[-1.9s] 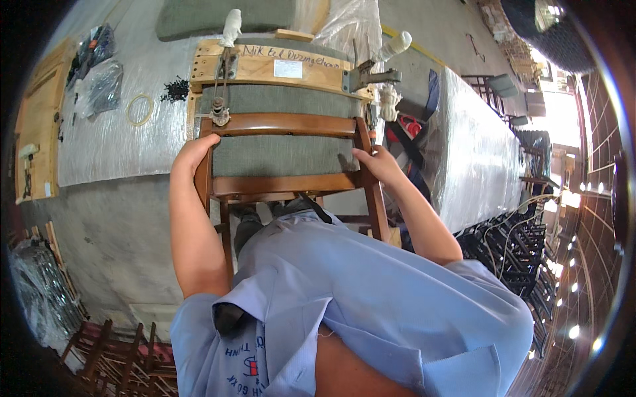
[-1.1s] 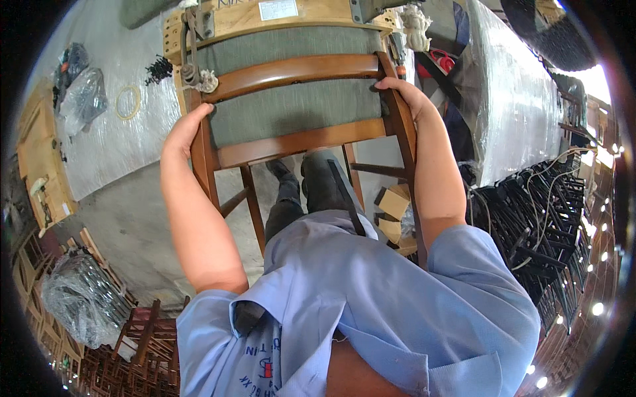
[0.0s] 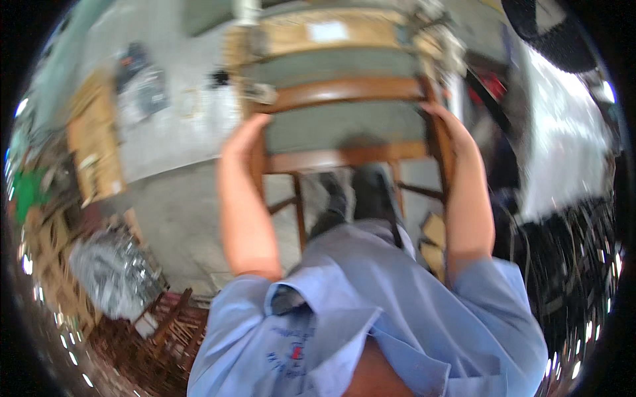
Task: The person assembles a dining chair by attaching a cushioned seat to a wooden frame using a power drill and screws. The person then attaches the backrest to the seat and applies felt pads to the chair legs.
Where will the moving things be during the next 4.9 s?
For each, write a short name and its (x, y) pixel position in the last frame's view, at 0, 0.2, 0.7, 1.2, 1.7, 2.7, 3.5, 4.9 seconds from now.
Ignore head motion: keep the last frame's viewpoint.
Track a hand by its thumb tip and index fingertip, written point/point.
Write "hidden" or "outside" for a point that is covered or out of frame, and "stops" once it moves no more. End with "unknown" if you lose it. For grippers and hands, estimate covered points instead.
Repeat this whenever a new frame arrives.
toggle clamp with cloth-wrapped handle: (437, 30) (437, 30) (437, 30) (437, 30) (437, 30) (437, 30) (437, 30) (384, 25)
left hand: (270, 113)/(264, 117) (277, 113)/(269, 118) (281, 121)/(277, 125) (276, 124)/(273, 127) (269, 120)/(261, 121) (260, 121)/(258, 123) outside outside
right hand: (428, 106)/(422, 111) (430, 107)/(422, 107) (430, 106)/(425, 111) (429, 107)/(423, 109) (425, 108)/(422, 113) (420, 108)/(420, 113) (413, 110)/(411, 111) (413, 116)/(413, 126)

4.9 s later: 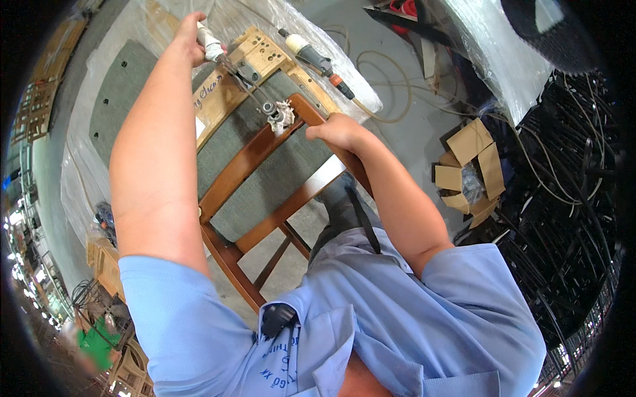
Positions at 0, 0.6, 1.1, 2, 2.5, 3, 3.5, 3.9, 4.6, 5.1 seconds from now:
brown wooden chair frame: (288, 206) (290, 210) (295, 199) (300, 202) stops
power screwdriver with long bit: (311, 56) (311, 56) (311, 56) (311, 56) (311, 56) (311, 56) (311, 56) (311, 56) (325, 59) (332, 56)
toggle clamp with cloth-wrapped handle: (234, 69) (243, 73) (240, 64) (222, 65) (222, 69) (231, 67) (244, 61) stops
small black screws: hidden hidden hidden hidden hidden (182, 207) (180, 221) (162, 212) hidden hidden
left hand: (204, 15)/(208, 25) (211, 21)/(215, 26) (195, 15)/(181, 29) (236, 125)/(234, 120) (162, 239)/(162, 236) (187, 204)/(183, 207) (174, 221)/(177, 221) (159, 214)/(164, 213) (153, 199)/(156, 198) (164, 203)/(165, 207)
right hand: (309, 137)/(327, 134) (312, 136)/(328, 137) (312, 129)/(318, 129) (289, 54)/(306, 51) (201, 31)/(219, 32) (214, 34)/(227, 36) (213, 32)/(233, 30) (318, 19)/(329, 16) (336, 64)/(341, 47) (332, 51)/(332, 43)

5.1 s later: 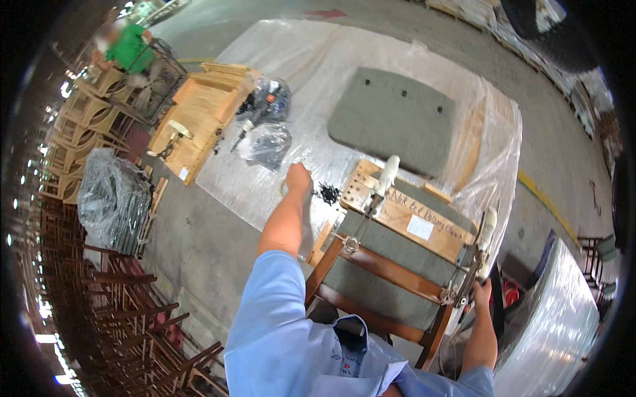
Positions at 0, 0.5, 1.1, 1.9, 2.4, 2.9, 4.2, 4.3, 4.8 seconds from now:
power screwdriver with long bit: (477, 293) (491, 346) outside (355, 384) (395, 298) hidden (368, 380) (368, 381) (384, 348)
small black screws: hidden hidden (379, 341) (390, 301) hidden hidden hidden hidden hidden
left hand: (308, 172)/(303, 172) (315, 222)/(316, 221) (391, 334)/(392, 335) (395, 297)/(390, 300) (393, 314)/(391, 309) (389, 309)/(387, 304) (429, 259)/(421, 253) stops
right hand: (474, 283)/(479, 279) (501, 334)/(489, 325) outside (362, 388)/(352, 382) (366, 391)/(364, 376) (375, 385)/(368, 376) (369, 382)/(367, 374) (368, 382)/(365, 374) (375, 382)/(367, 372)

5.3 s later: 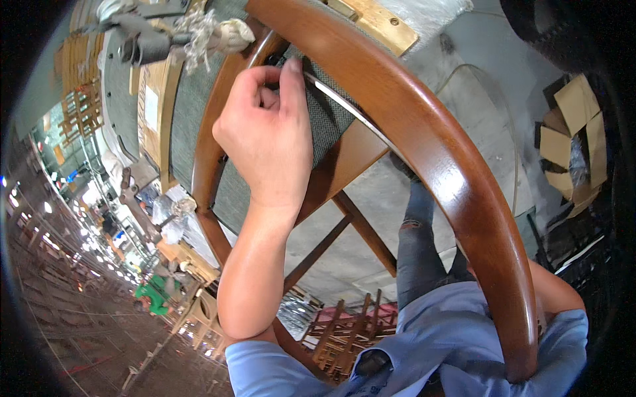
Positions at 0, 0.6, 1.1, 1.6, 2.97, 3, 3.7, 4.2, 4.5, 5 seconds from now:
power screwdriver with long bit: (358, 114) (463, 276) (441, 306) (572, 271) outside stops
small black screws: hidden (252, 193) (236, 240) hidden hidden hidden hidden hidden hidden hidden
left hand: (286, 61)/(281, 80) (242, 179)/(249, 190) (230, 237)/(236, 241) (227, 221)/(231, 223) (320, 220)/(337, 214) (325, 224)/(343, 218) (318, 183)/(322, 169) (246, 154)/(243, 151) (249, 155)/(244, 156) (249, 154)/(244, 157)
right hand: (476, 262)/(462, 236) (466, 290)/(457, 263) (458, 311)/(446, 279) (567, 278)/(574, 254) (341, 51)/(373, 48) (342, 49)/(373, 44) (383, 39)/(425, 44) (378, 49)/(406, 49) (384, 55)/(408, 53) (386, 52)/(419, 57)

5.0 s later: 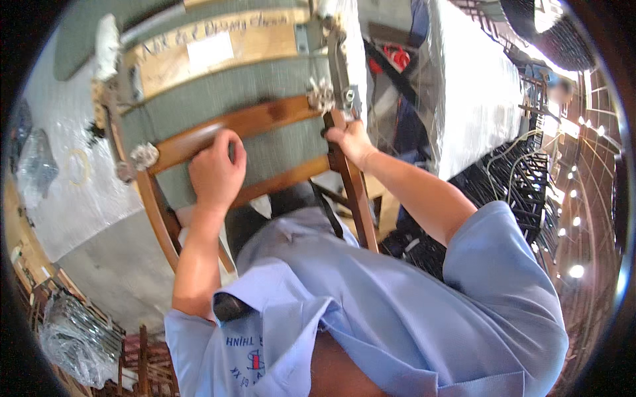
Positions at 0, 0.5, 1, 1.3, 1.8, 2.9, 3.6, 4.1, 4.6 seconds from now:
toggle clamp with cloth-wrapped handle: (335, 45) (335, 45) (335, 45) (335, 45) (335, 45) (335, 45) (335, 45) (335, 45) (333, 13)
left hand: (238, 143)/(235, 143) (240, 139)/(236, 140) (256, 133)/(249, 133) (275, 148)/(275, 143) (269, 185)/(277, 178) (259, 198)/(264, 192) (115, 167)/(120, 161) (110, 155)/(110, 156) (76, 116)/(76, 115)
right hand: (326, 134)/(331, 141) (328, 131)/(334, 139) (331, 121)/(334, 126) (327, 119)/(333, 121) (319, 119)/(326, 114) (325, 122)/(333, 121) (325, 122)/(334, 119) outside outside

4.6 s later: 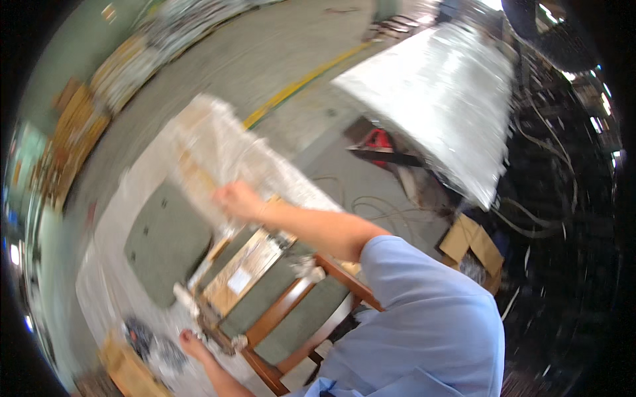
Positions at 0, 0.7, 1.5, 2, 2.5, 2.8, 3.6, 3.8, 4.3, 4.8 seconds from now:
brown wooden chair frame: (323, 332) (323, 332) (333, 361) (449, 383) (456, 349) (455, 319) (415, 380) (415, 380) (415, 380) hidden
gray-green backrest cushion: (283, 310) (283, 310) (283, 310) (283, 310) (283, 310) (283, 310) (280, 298) (279, 286) (314, 336) outside
toggle clamp with cloth-wrapped handle: (204, 318) (188, 316) stops
left hand: (185, 327)/(185, 326) (140, 311)/(152, 314) (280, 388)/(268, 386) (387, 394)/(373, 389) (415, 347)/(402, 337) (380, 356)/(373, 353) (247, 343)/(247, 341) (251, 331)/(245, 330) (291, 387)/(287, 384) outside
right hand: (219, 196)/(225, 204) (257, 218)/(255, 213) (357, 285)/(359, 282) (473, 309)/(458, 319) (451, 346)/(452, 346) (425, 342)/(425, 337) (380, 282)/(382, 279) (341, 241)/(347, 240) (372, 296)/(371, 292) (321, 372)/(315, 375)

